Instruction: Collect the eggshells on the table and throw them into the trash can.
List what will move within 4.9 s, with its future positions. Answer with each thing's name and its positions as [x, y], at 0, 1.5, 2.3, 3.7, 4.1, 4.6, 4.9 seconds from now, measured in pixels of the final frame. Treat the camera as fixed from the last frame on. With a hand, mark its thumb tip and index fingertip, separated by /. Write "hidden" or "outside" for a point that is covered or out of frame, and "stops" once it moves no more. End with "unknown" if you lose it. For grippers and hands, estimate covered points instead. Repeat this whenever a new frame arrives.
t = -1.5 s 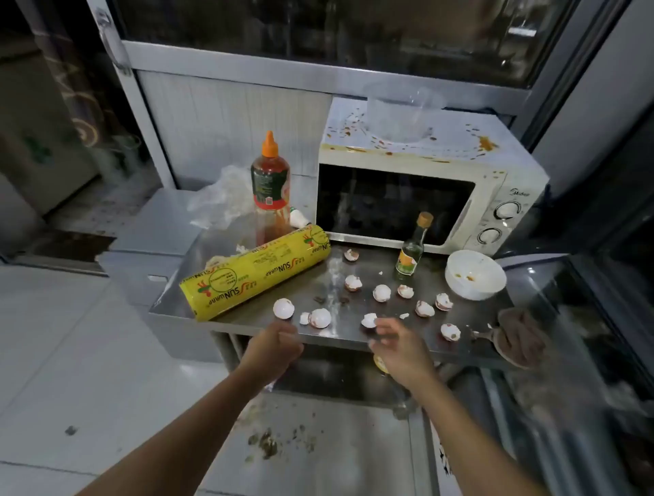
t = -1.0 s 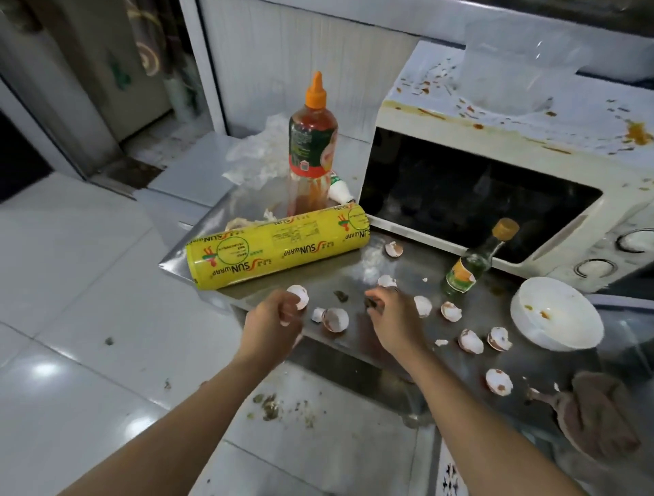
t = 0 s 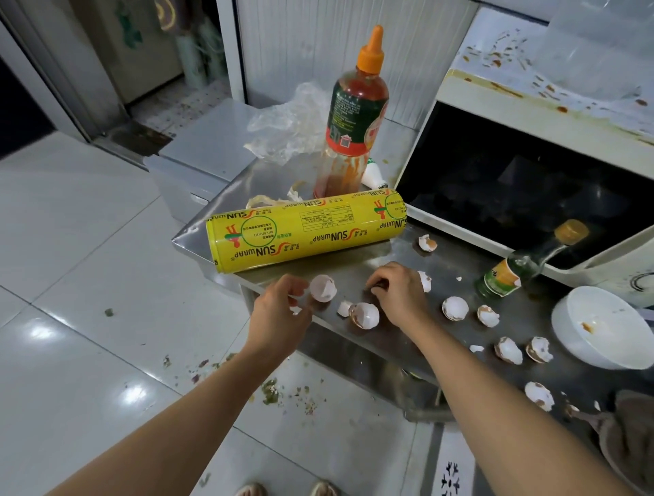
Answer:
eggshell half: [323, 288] [323, 288] [336, 287] [374, 312] stops
small eggshell fragment: [344, 309] [372, 312] [368, 315] hidden hidden hidden hidden
left hand: [311, 304]/[307, 283] [311, 312]/[306, 287] [345, 303]/[334, 275] [382, 328]/[375, 290] [375, 332]/[370, 290] [364, 330]/[358, 300] [360, 327]/[359, 308]
right hand: [378, 289]/[370, 287] [357, 315]/[370, 299] [387, 327]/[405, 299] [422, 338]/[438, 316] [402, 334]/[414, 301] [377, 333]/[388, 289] [371, 329]/[372, 295]

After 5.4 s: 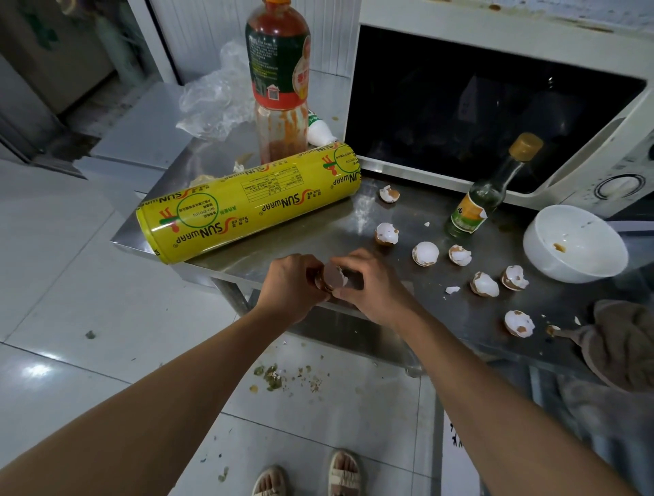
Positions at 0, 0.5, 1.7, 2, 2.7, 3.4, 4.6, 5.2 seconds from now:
eggshell half: [333, 275] [334, 278] [358, 262] [363, 273] [361, 275] [365, 255] [354, 231] [353, 234]
eggshell half: [403, 290] [403, 290] [403, 290] [403, 290] [403, 290] [424, 252] stops
left hand: [328, 290]/[325, 274] [337, 296]/[326, 261] [370, 279]/[360, 250] [369, 293]/[365, 260] [367, 293]/[363, 263] [374, 271]/[370, 244] [362, 243]/[358, 219] [361, 248]/[354, 219]
right hand: [331, 289]/[329, 255] [341, 298]/[344, 252] [376, 291]/[389, 248] [394, 288]/[407, 256] [386, 298]/[402, 283] [417, 259]/[426, 236] [442, 222]/[431, 224] [436, 227]/[433, 222]

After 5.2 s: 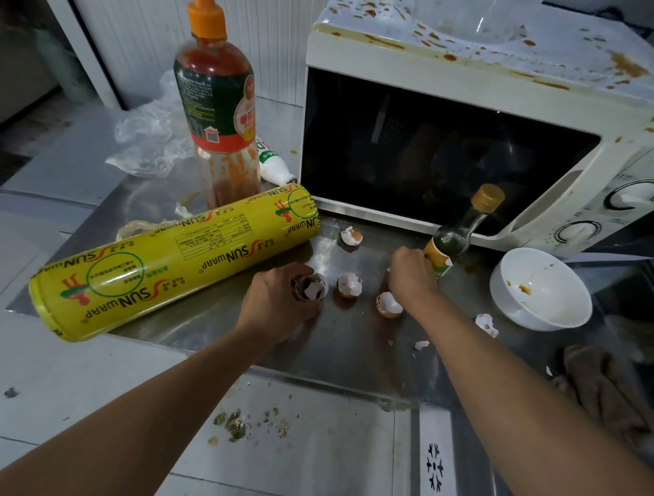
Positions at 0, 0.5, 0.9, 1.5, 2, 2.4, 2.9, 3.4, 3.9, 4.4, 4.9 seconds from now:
eggshell half: [312, 287] [314, 292] [315, 289] [314, 293] [321, 313] [325, 328] [329, 328] [342, 327] [356, 336] [345, 329] [353, 334]
small eggshell fragment: [421, 345] [421, 345] [421, 345] [421, 345] [421, 345] [421, 345] [421, 345] [421, 345] [424, 344] [402, 306] hidden
left hand: [321, 303]/[312, 270] [323, 309]/[317, 278] [324, 305]/[319, 282] [323, 310]/[317, 283] [330, 332]/[326, 299] [335, 347]/[331, 313] [340, 349]/[334, 314] [351, 345]/[345, 311] [369, 354]/[363, 321] [355, 347]/[351, 317] [362, 354]/[356, 319]
right hand: [402, 272]/[398, 265] [394, 269]/[389, 269] [397, 271]/[387, 274] [403, 270]/[394, 273] [411, 308]/[406, 306] [390, 342]/[392, 341] [407, 327]/[406, 331] [429, 306]/[433, 312] [421, 341]/[424, 334] [407, 302]/[409, 304] [419, 358]/[418, 358]

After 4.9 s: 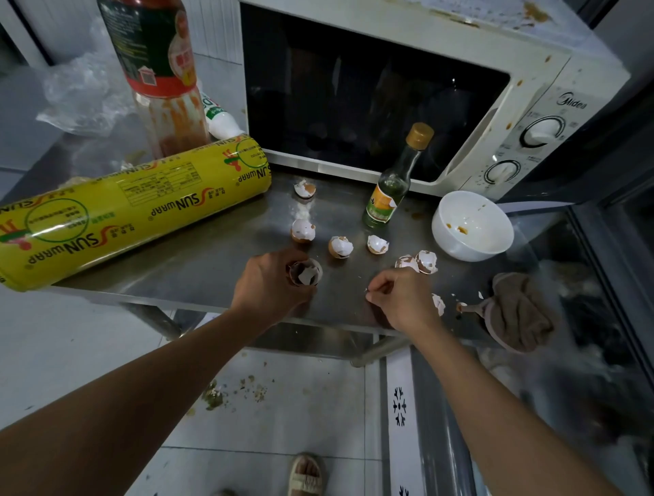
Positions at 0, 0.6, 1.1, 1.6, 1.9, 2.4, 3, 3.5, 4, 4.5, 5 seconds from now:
eggshell half: [307, 272] [303, 271] [315, 267] [360, 276] [374, 278] [373, 286] [373, 309] [363, 315] [379, 320] [419, 368] [425, 376]
eggshell half: [437, 305] [437, 305] [437, 305] [437, 305] [437, 305] [437, 305] [437, 305] [434, 282] [406, 269] stops
brown cloth: [518, 312] [518, 312] [518, 312] [522, 299] [523, 305] [524, 308] stops
left hand: [315, 288]/[309, 260] [312, 284]/[308, 258] [324, 283]/[319, 255] [366, 292]/[363, 264] [381, 294]/[380, 267] [379, 305]/[378, 274] [379, 327]/[380, 299] [371, 335]/[370, 302] [391, 337]/[382, 306] [431, 386]/[422, 354] [439, 392]/[427, 363]
right hand: [369, 292]/[368, 292] [371, 254]/[367, 260] [382, 254]/[381, 260] [497, 301]/[486, 290] [492, 308]/[473, 295] [490, 319]/[469, 302] [468, 333]/[455, 303] [422, 288]/[438, 263] [439, 282]/[442, 248] [472, 333]/[447, 305] [499, 341]/[472, 311]

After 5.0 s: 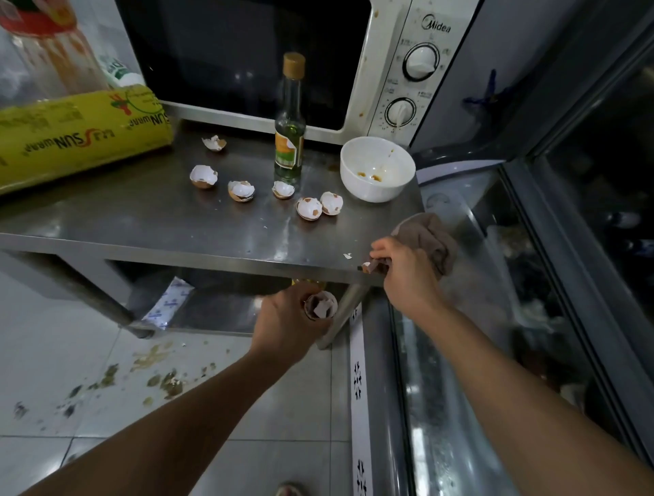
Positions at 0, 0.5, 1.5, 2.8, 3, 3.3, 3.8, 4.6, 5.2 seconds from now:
eggshell half: [320, 306] [344, 299] [340, 295] [329, 287] [313, 270] [277, 237] [236, 201] [196, 188] [179, 184]
eggshell half: [331, 204] [331, 204] [331, 204] [331, 204] [331, 204] [331, 204] [330, 205] [310, 206] [284, 188]
left hand: [333, 319]/[324, 294] [357, 311]/[344, 288] [353, 304]/[337, 284] [342, 295]/[329, 278] [325, 277]/[312, 260] [290, 244]/[276, 218] [235, 211]/[232, 192] [201, 199]/[201, 176] [188, 195]/[183, 173]
right hand: [397, 269]/[372, 245] [371, 273]/[369, 263] [377, 254]/[356, 226] [383, 262]/[357, 231] [375, 239]/[353, 212] [351, 219]/[341, 194] [328, 217]/[325, 181] [296, 208]/[307, 189] [271, 195]/[277, 175]

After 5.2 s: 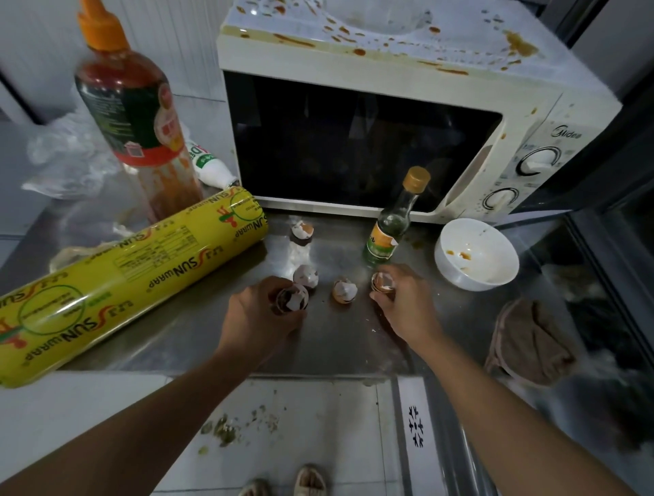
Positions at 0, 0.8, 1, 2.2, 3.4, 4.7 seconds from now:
eggshell half: [292, 299] [297, 274] [303, 271] [336, 285] [334, 282] [340, 281]
eggshell half: [306, 276] [306, 276] [308, 272] [340, 288] hidden hidden
eggshell half: [383, 281] [342, 289] [341, 290] [376, 270] [348, 280] [350, 280]
left hand: [304, 312]/[294, 286] [312, 283]/[297, 259] [318, 281]/[305, 256] [344, 304]/[336, 272] [346, 302]/[344, 270] [347, 302]/[346, 272]
right hand: [373, 292]/[376, 268] [336, 301]/[332, 272] [338, 299]/[332, 273] [361, 279]/[371, 245] [348, 278]/[351, 264] [416, 301]/[414, 305]

